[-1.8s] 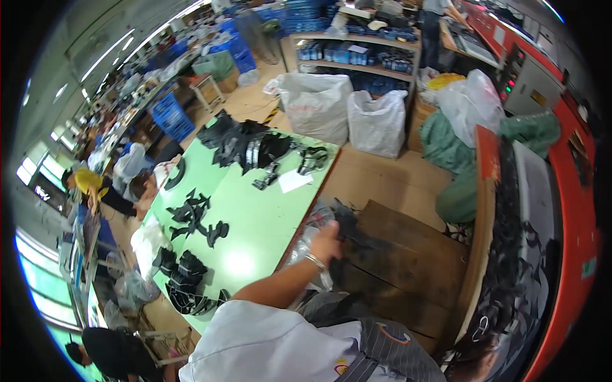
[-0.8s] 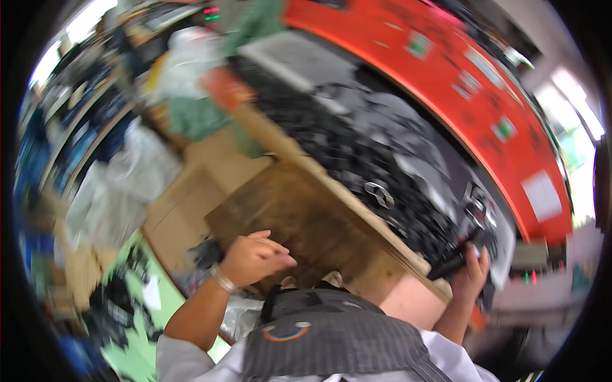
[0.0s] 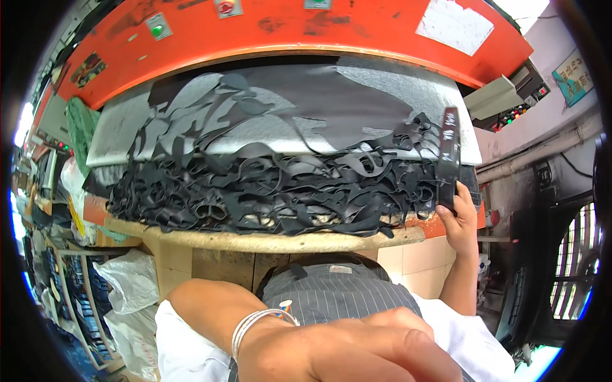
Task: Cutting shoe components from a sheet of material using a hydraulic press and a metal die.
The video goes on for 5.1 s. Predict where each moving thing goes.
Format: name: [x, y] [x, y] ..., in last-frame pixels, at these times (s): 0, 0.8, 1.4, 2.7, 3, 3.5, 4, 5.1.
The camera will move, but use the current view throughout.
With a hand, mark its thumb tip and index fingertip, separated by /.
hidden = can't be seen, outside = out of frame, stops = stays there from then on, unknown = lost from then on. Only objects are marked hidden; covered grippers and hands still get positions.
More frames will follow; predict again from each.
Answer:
large crescent-shaped metal die: [448, 158] [357, 66] [343, 91] [353, 87] [346, 86] [332, 96] hidden [338, 90]
black leather sheet: [306, 105] [306, 105] [306, 105] [289, 91] [283, 92] [276, 136] stops
right hand: [439, 207]/[441, 196] [380, 116]/[382, 108] [367, 121]/[365, 118] [380, 105]/[388, 82] [380, 104]/[388, 80] [337, 63]/[353, 51] [325, 96]/[343, 100] [324, 122]/[320, 119]

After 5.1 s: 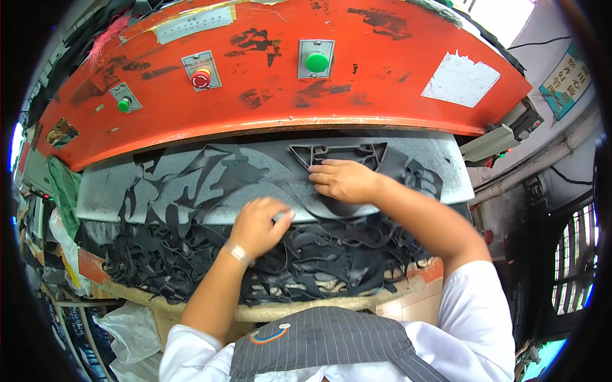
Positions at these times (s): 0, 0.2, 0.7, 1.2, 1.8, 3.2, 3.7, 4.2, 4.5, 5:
large crescent-shaped metal die: [337, 158] [330, 155] [416, 166] [303, 140] [303, 133] [308, 130] [314, 148] hidden hidden hidden
black leather sheet: [273, 167] [273, 167] [273, 167] [256, 135] [266, 135] [271, 157] [267, 187] stops
left hand: [289, 217]/[285, 214] [290, 179]/[287, 163] [292, 175]/[289, 162] [249, 157]/[242, 143] [249, 150]/[247, 142] [251, 146]/[249, 140] [177, 166]/[165, 153] [86, 162]/[75, 172] [236, 282]/[231, 277] [294, 312]/[287, 308]
right hand: [326, 197]/[322, 192] [322, 187]/[319, 184] [435, 130]/[431, 123] [334, 132]/[340, 132] [342, 161]/[343, 138] [351, 171]/[347, 142] [353, 159]/[362, 126] [319, 143]/[333, 141] [313, 300]/[319, 284] [325, 315]/[321, 298]

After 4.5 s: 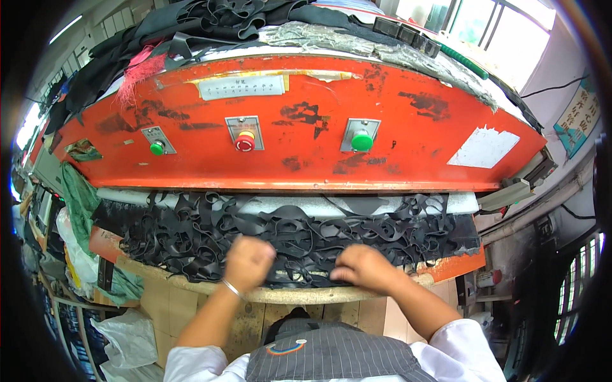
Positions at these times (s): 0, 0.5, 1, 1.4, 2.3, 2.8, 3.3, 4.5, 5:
large crescent-shaped metal die: hidden hidden [331, 149] [330, 146] [395, 250] [381, 251] stops
small oval metal die: hidden [242, 265] [242, 265] [242, 265] [242, 265] [256, 238] [258, 179] hidden hidden
black leather sheet: [287, 204] [287, 204] [287, 204] [287, 204] [263, 167] [262, 154] [254, 201] stops
left hand: [266, 252]/[261, 248] [314, 291]/[307, 288] [288, 195]/[285, 191] [295, 171]/[285, 155] [195, 212]/[196, 208] [244, 194]/[246, 189] [253, 195]/[238, 170] [192, 165]/[190, 179] [268, 291]/[265, 289]
right hand: [334, 276]/[341, 262] [341, 301]/[339, 281] [341, 176]/[348, 159] [332, 152]/[338, 153] [315, 264]/[313, 251] [257, 246]/[253, 228] [264, 189]/[256, 167] [338, 155]/[349, 155] [286, 309]/[284, 293]

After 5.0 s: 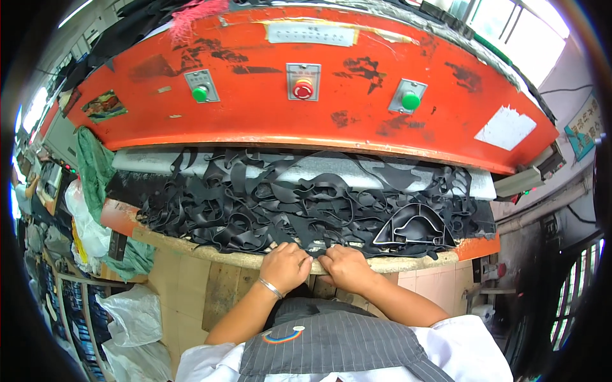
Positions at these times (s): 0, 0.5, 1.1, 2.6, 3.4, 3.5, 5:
small oval metal die: hidden [305, 132] hidden [391, 172] [391, 172] [391, 172] [460, 177]
black leather sheet: [301, 167] [301, 167] [371, 151] [338, 176] [338, 176] [338, 176] [380, 149]
left hand: [311, 259]/[306, 259] [381, 156]/[378, 156] [373, 144]/[369, 140] [307, 110]/[306, 111] [329, 259]/[326, 257] [330, 259]/[327, 256] [423, 175]/[423, 168]
right hand: [325, 279]/[325, 262] [301, 150]/[306, 128] [315, 164]/[311, 148] [398, 173]/[411, 153] [358, 211]/[364, 205] [364, 205]/[370, 199] [458, 183]/[461, 179]

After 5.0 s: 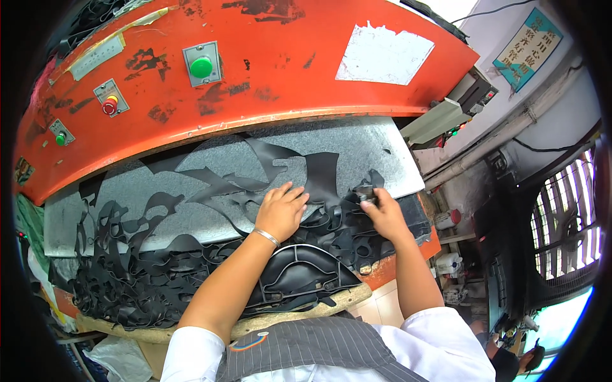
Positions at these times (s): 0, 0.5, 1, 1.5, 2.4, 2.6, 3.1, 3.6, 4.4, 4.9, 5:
small oval metal die: [364, 195] [311, 183] [312, 179] [310, 192] [312, 184] [313, 183] [327, 193] [319, 172] hidden hidden hidden
black leather sheet: [249, 181] [245, 184] [241, 183] [227, 198] stops
left hand: [305, 208]/[305, 196] [298, 203]/[296, 200] [295, 200]/[295, 189] [90, 198]/[94, 196] [219, 330]/[217, 325] [218, 328]/[217, 325] [217, 327]/[213, 326] [217, 323]/[213, 324] [85, 213]/[91, 227] [233, 335]/[228, 335] [238, 337]/[233, 337]
right hand: [364, 202]/[370, 193] [314, 193]/[313, 172] [321, 193]/[319, 168] [256, 205]/[270, 176] [279, 241]/[286, 225] [316, 195]/[325, 176] [328, 199]/[326, 183] [328, 178]/[316, 162] [216, 151]/[236, 144] [311, 197]/[322, 188] [341, 183]/[349, 178]

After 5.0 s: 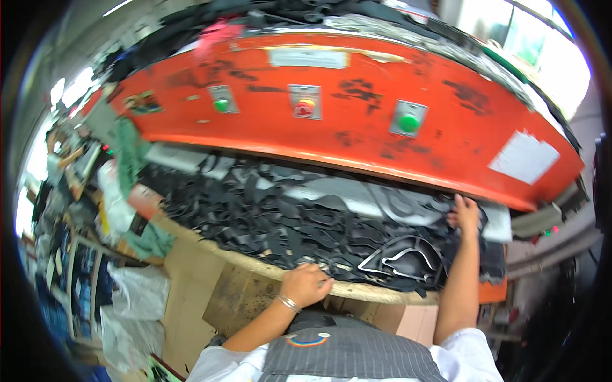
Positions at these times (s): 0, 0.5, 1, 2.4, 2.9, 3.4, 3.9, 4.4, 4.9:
large crescent-shaped metal die: [405, 260] [405, 260] [405, 260] [405, 260] [405, 260] [397, 272] [356, 152] [266, 133] [271, 135]
small oval metal die: hidden [448, 190] [398, 186] [294, 228] [294, 228] hidden hidden hidden hidden
black leather sheet: [330, 186] [330, 186] [330, 186] [325, 157] [333, 163] stops
left hand: [330, 281]/[323, 281] [335, 283]/[328, 282] [267, 202]/[269, 197] [195, 199]/[191, 206] [202, 174]/[193, 175] [264, 215]/[277, 200] [242, 159]/[243, 147] [234, 165]/[237, 157] [244, 136]/[246, 128]
right hand: [453, 195]/[458, 198] [449, 181]/[462, 184] [394, 198]/[398, 182] [451, 209]/[449, 202] [423, 242]/[440, 232] [402, 250]/[426, 235] [339, 198]/[337, 175] [266, 159]/[259, 158] [289, 160]/[298, 136]

